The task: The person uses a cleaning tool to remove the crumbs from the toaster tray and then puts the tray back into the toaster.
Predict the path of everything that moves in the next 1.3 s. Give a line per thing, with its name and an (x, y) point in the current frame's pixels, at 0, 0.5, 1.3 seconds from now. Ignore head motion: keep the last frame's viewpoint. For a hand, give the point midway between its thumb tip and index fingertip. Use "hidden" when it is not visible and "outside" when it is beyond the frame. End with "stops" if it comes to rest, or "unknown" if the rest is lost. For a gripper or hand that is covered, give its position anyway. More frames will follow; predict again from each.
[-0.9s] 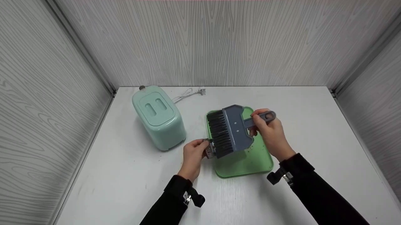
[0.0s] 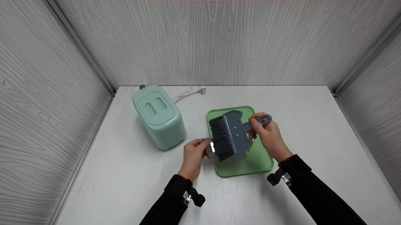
blue-gray hand brush: (236, 132) (246, 131) (257, 130)
metal toaster crumb tray: (212, 148) (219, 146) (224, 145)
right hand: (247, 116) (255, 116) (268, 116)

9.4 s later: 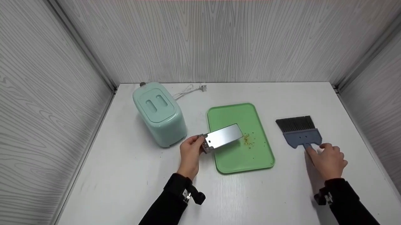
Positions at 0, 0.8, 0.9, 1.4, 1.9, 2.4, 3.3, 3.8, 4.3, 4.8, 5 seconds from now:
metal toaster crumb tray: (222, 137) (226, 135) (227, 135) (229, 136) (233, 137) (235, 135) (230, 130) (224, 132) (222, 137) (222, 135) (226, 134)
left hand: (201, 133) (206, 133) (207, 133) (209, 134) (214, 136) (217, 137) (223, 146) (230, 153) (235, 154) (233, 154) (225, 151)
right hand: (311, 145) (269, 133) (262, 135) (232, 150) (222, 153) (222, 152) (231, 146) (236, 141) (237, 140) stops

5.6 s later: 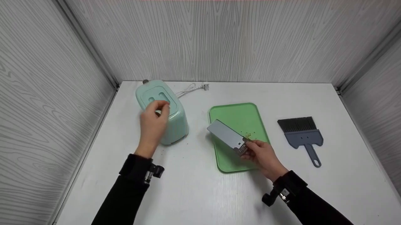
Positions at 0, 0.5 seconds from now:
metal toaster crumb tray: (227, 136) (219, 141)
left hand: (167, 103) (143, 99)
right hand: (242, 141) (234, 144)

